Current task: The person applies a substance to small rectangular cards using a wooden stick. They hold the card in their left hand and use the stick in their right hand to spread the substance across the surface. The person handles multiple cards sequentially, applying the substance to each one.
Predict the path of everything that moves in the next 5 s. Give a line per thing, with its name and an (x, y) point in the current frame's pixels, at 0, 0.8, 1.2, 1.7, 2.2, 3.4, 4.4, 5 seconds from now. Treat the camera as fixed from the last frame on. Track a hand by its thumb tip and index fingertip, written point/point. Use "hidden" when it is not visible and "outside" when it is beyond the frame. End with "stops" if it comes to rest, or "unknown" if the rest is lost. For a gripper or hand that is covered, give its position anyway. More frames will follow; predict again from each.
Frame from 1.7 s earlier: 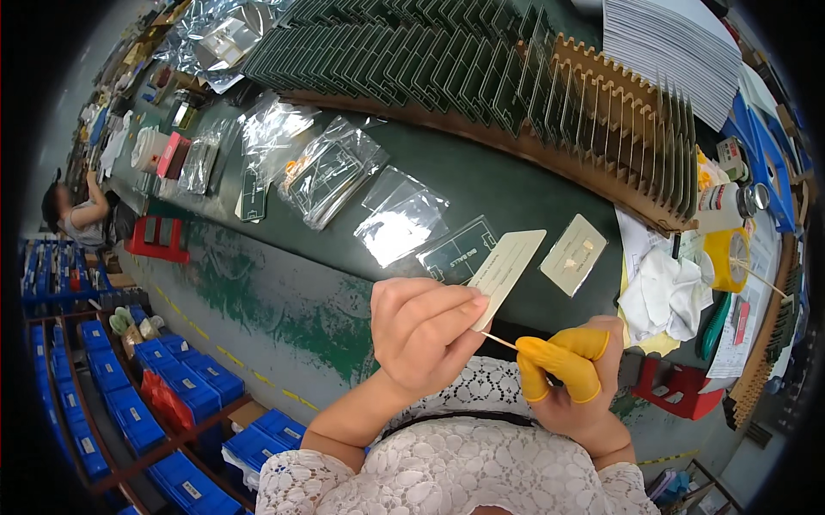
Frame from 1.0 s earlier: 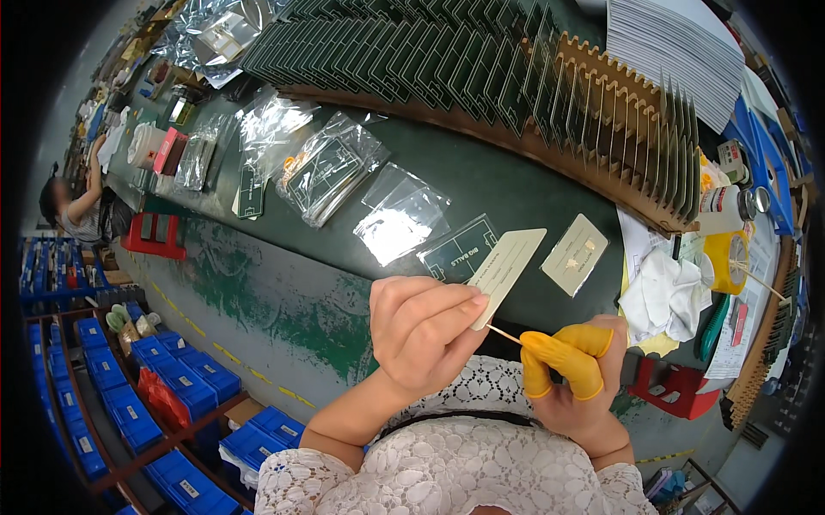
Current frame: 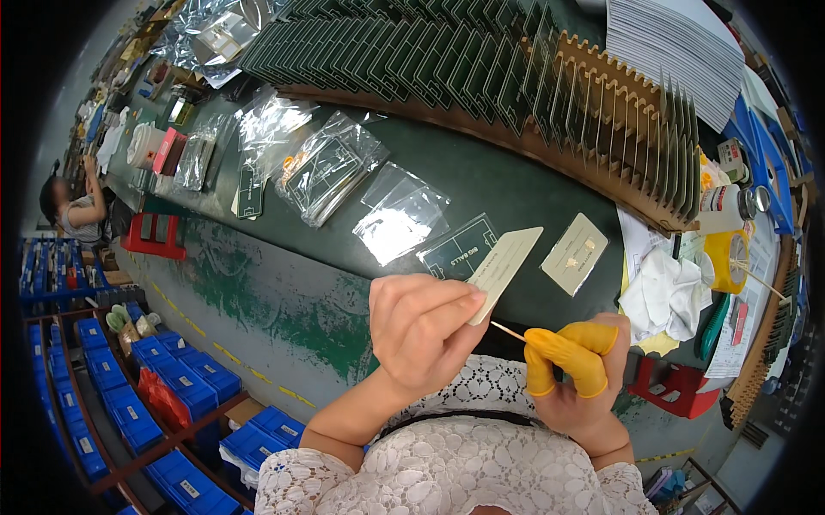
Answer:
cream and dark green printed card: (501, 269) (485, 269) (490, 270) (493, 273) (493, 271) (490, 271) stops
thin wooden stick: (511, 332) (579, 274) (563, 313) (523, 321) (529, 327) (512, 326) stops
left hand: (477, 298)/(476, 297) (468, 283)/(467, 280) (474, 288)/(479, 291) (477, 298)/(483, 296) (474, 294)/(478, 296) (477, 307)/(476, 303) (469, 295)/(474, 299) (468, 296)/(475, 297)
right hand: (525, 351)/(534, 332) (590, 297)/(599, 279) (568, 335)/(582, 318) (536, 344)/(550, 325) (537, 350)/(549, 331) (524, 351)/(535, 333) stops

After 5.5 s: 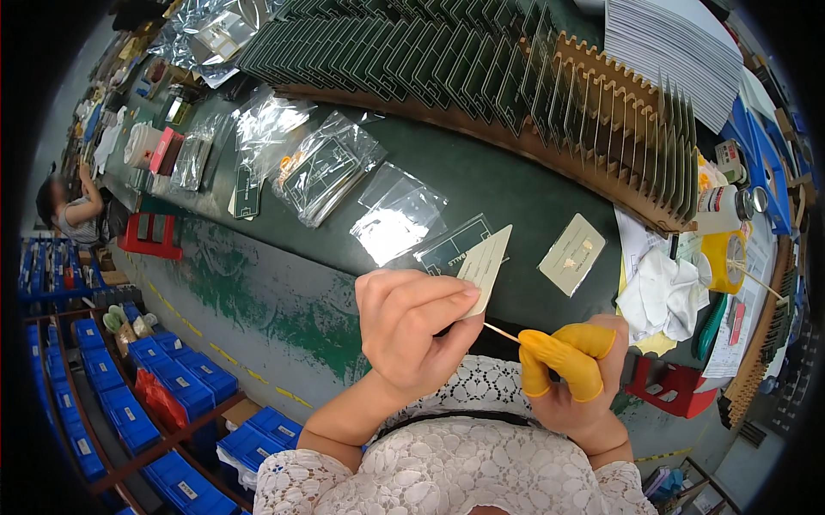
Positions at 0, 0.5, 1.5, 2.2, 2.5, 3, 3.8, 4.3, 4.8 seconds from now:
cream and dark green printed card: (482, 269) (482, 272) (485, 272) (486, 272) (484, 271) (489, 266) (504, 261) (491, 285) (485, 274)
thin wooden stick: (504, 332) (506, 328) (506, 328) (507, 323) (506, 322) (597, 308) (649, 282) (654, 276) (630, 286)
left hand: (472, 307)/(472, 293) (472, 311)/(471, 301) (466, 298)/(469, 301) (472, 303)/(476, 293) (473, 303)/(475, 292) (472, 256)/(457, 245) (486, 264)/(456, 232) (497, 277)/(488, 253) (481, 274)/(494, 257)
right hand: (518, 355)/(527, 337) (517, 351)/(528, 332) (518, 353)/(530, 334) (519, 349)/(528, 329) (519, 347)/(527, 327) (585, 328)/(602, 316) (640, 297)/(654, 287) (647, 297)/(657, 286) (618, 307)/(634, 297)

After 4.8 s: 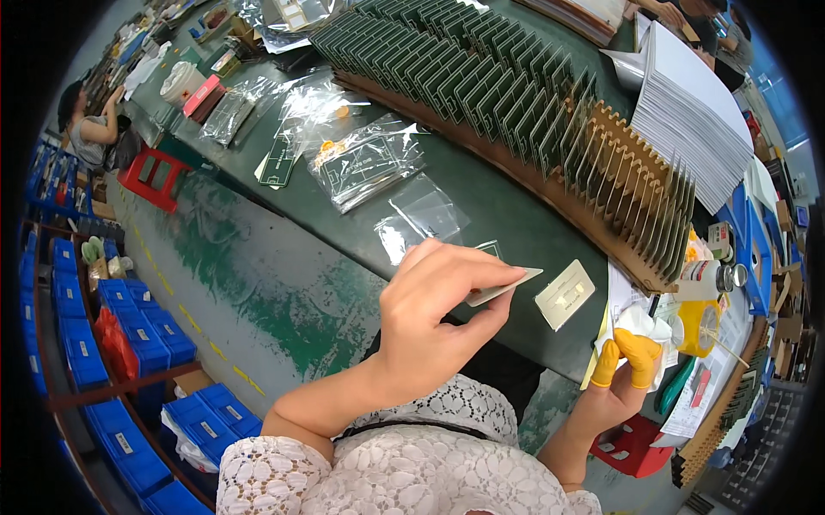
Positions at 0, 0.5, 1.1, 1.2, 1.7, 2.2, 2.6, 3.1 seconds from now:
cream and dark green printed card: (500, 287) (502, 299) (505, 297) (491, 295) (486, 288) (503, 294) (509, 304) (507, 303)
thin wooden stick: (612, 327) (568, 340) (567, 321) (575, 308) (568, 316) (571, 335) (545, 327) (539, 322)
left hand: (494, 287)/(514, 272) (506, 304)/(518, 287) (494, 303)/(499, 299) (488, 298)/(490, 292) (483, 291)/(482, 286) (489, 307)/(499, 305) stops
right hand: (599, 344)/(615, 336) (556, 356)/(576, 344) (562, 342)/(579, 328) (575, 334)/(590, 320) (570, 337)/(583, 322) (567, 350)/(583, 336) (544, 349)/(566, 331) (540, 347)/(562, 329)

